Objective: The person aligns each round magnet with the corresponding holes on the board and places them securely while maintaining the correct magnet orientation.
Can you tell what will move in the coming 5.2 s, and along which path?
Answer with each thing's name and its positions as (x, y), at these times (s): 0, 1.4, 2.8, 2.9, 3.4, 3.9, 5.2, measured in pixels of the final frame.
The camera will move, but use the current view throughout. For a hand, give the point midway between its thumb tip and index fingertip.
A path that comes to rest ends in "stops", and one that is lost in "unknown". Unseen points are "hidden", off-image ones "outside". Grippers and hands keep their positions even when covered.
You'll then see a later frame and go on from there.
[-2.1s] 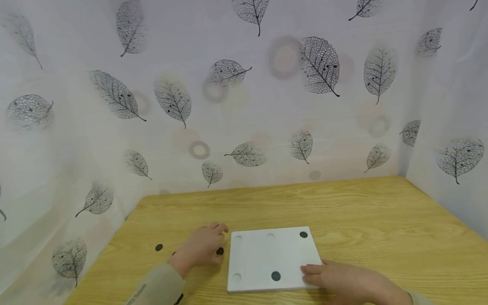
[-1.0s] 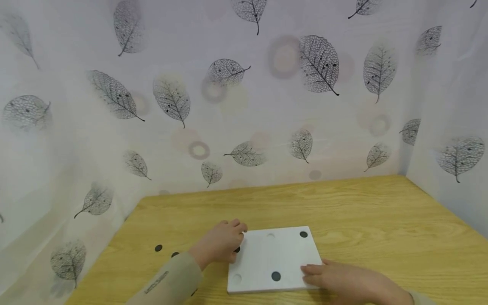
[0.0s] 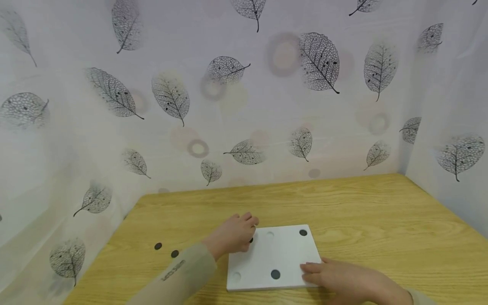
black round magnet: (251, 241) (270, 233) hidden hidden hidden (271, 235) hidden
left hand: (248, 239) (269, 231) (271, 233) (271, 233) (272, 233) (270, 236) (280, 245)

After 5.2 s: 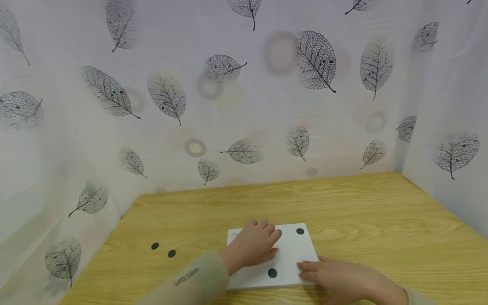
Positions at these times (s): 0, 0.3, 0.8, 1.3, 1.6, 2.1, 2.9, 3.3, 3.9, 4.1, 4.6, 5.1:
left hand: (277, 244) (277, 252) (272, 259) (264, 259) (262, 260) (252, 255) (233, 249) (225, 250) (218, 250) (217, 251) (211, 251) (204, 251)

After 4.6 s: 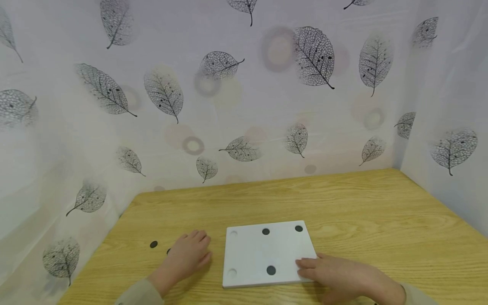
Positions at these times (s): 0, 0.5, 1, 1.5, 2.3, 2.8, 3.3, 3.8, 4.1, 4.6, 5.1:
black round magnet: (169, 251) hidden hidden hidden hidden (171, 250) (171, 250) (171, 251) (175, 249) (184, 247) (197, 243)
left hand: (209, 249) (203, 249) (197, 249) (191, 250) (179, 252) (173, 251) (170, 253) (170, 253) (173, 249) (182, 248) (195, 244)

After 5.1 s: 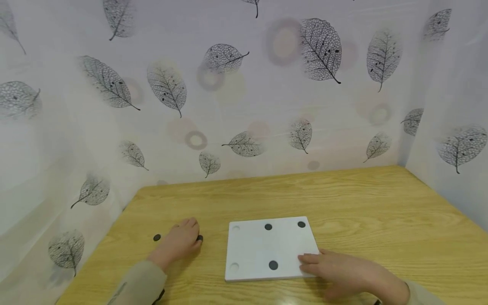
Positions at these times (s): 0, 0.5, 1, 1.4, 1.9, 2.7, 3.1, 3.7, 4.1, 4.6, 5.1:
black round magnet: (200, 238) (210, 235) (216, 233) (223, 232) (231, 229) (235, 230) stops
left hand: (198, 239) (208, 234) (215, 231) (221, 229) (229, 227) (234, 226) (235, 226) (235, 227) (234, 227) (211, 231) (173, 230)

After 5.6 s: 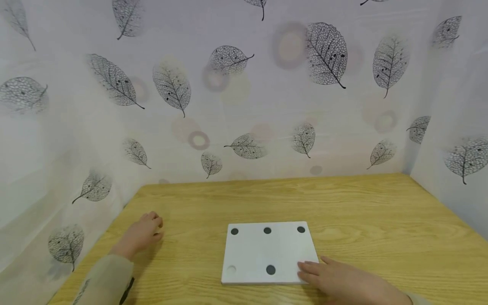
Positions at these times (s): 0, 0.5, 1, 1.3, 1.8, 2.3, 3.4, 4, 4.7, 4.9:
black round magnet: (156, 236) (156, 236) (157, 235) (156, 235) (158, 235) (157, 236) (166, 239) (172, 242) (176, 246) (179, 247)
left hand: (161, 233) (161, 236) (159, 239) (156, 238) (155, 238) (154, 239) (163, 245) (168, 244) (172, 249) (175, 249)

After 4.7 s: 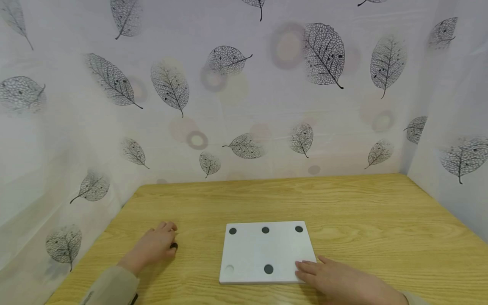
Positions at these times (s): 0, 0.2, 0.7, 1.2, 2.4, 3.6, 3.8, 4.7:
black round magnet: (174, 246) (177, 247) (183, 249) (187, 251) (197, 254) (204, 257) (204, 257) (211, 260)
left hand: (170, 249) (173, 249) (181, 251) (186, 252) (197, 255) (202, 257) (203, 257) (209, 260)

